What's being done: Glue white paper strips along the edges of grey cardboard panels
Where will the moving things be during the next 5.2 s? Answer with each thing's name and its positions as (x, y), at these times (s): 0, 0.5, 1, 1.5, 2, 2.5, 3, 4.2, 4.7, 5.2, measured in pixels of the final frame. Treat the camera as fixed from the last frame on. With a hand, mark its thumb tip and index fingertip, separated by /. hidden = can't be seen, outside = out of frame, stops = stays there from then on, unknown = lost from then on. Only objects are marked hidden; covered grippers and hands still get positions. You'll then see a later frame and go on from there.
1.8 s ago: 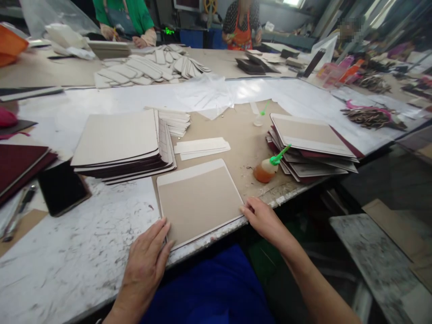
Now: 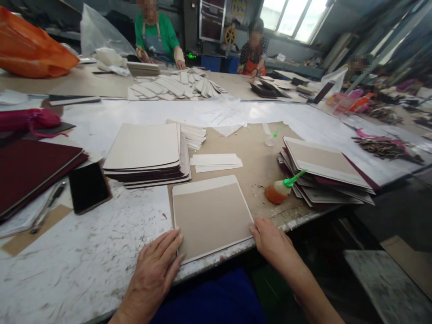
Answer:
grey cardboard panel with maroon back: (212, 217) (212, 215) (210, 214) (210, 216) (213, 215) (213, 217) (215, 215) (199, 221) (209, 219) (199, 219)
left hand: (178, 255)/(182, 237) (178, 255)/(183, 237) (177, 255)/(183, 239) (179, 251)/(184, 238) (206, 228)/(201, 204) (196, 228)/(187, 207) (196, 228)/(186, 208) (156, 225)/(163, 213) (182, 218)/(184, 212) (180, 223)/(179, 214)
right hand: (255, 228)/(255, 232) (254, 229)/(255, 233) (241, 218)/(245, 220) (205, 217)/(206, 196) (211, 210)/(210, 190) (246, 200)/(240, 197) (241, 194)/(242, 191) (231, 197)/(230, 194) (235, 192)/(240, 180) (261, 203)/(265, 194)

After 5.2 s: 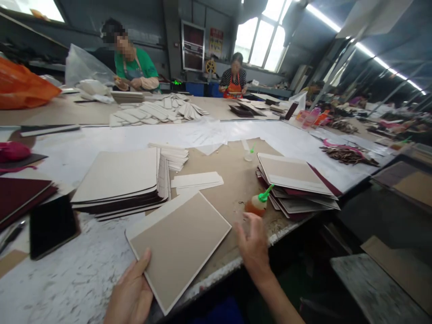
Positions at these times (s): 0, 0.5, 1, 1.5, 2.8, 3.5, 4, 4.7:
grey cardboard panel with maroon back: (179, 245) (182, 244) (186, 242) (193, 240) stops
glue bottle with green nozzle: (255, 208) (259, 208) (222, 273) (263, 224) (255, 208) (256, 209) (262, 241) (267, 250)
right hand: (237, 221)/(241, 211) (248, 211)/(261, 200) (222, 295)/(231, 245) (263, 221)/(268, 211) (250, 211)/(254, 198) (251, 213)/(253, 199) (259, 248)/(258, 229) (264, 255)/(263, 235)

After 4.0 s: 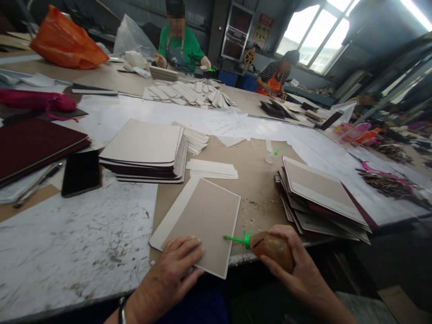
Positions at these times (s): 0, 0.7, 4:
grey cardboard panel with maroon back: (199, 223) (200, 225) (155, 210)
glue bottle with green nozzle: (271, 248) (274, 258) (259, 194)
left hand: (196, 267)/(205, 252) (197, 269)/(205, 254) (104, 240)/(115, 219)
right hand: (266, 255)/(270, 235) (270, 264)/(273, 242) (218, 172)/(216, 175)

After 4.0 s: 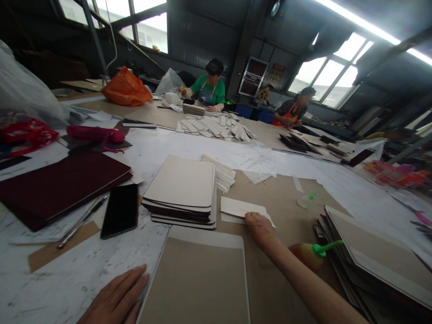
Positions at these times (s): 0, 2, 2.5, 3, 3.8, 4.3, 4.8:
grey cardboard panel with maroon back: (199, 281) hidden (199, 297) stops
white paper strip: (246, 210) (252, 225) (259, 227) (259, 229) (240, 288) outside outside
right hand: (253, 219)/(248, 220) (253, 222)/(257, 221) (262, 209)/(263, 216) (265, 213)/(266, 217) (251, 295)/(258, 322) outside outside

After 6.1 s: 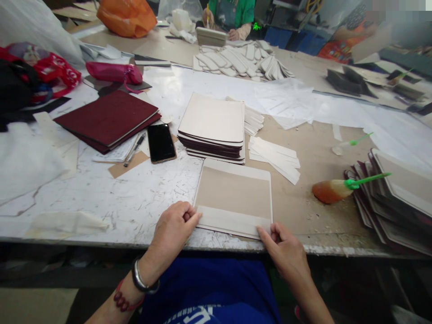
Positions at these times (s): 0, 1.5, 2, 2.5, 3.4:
left hand: (197, 214)/(191, 221) (204, 245)/(212, 224) stops
right hand: (261, 229)/(273, 244) (262, 228)/(272, 242) (265, 230)/(273, 242) (264, 230)/(274, 242) (278, 228)/(275, 235)

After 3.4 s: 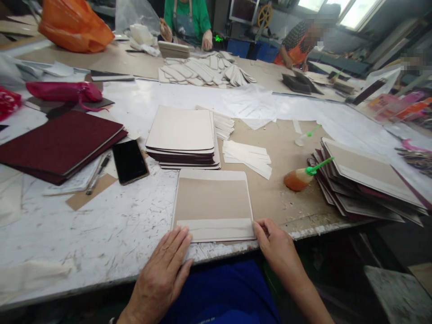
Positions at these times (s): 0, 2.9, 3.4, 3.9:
grey cardboard panel with maroon back: (213, 204) (421, 183) outside outside
right hand: (256, 224)/(256, 232) (346, 167)/(354, 165) (401, 246)/(384, 244) unknown

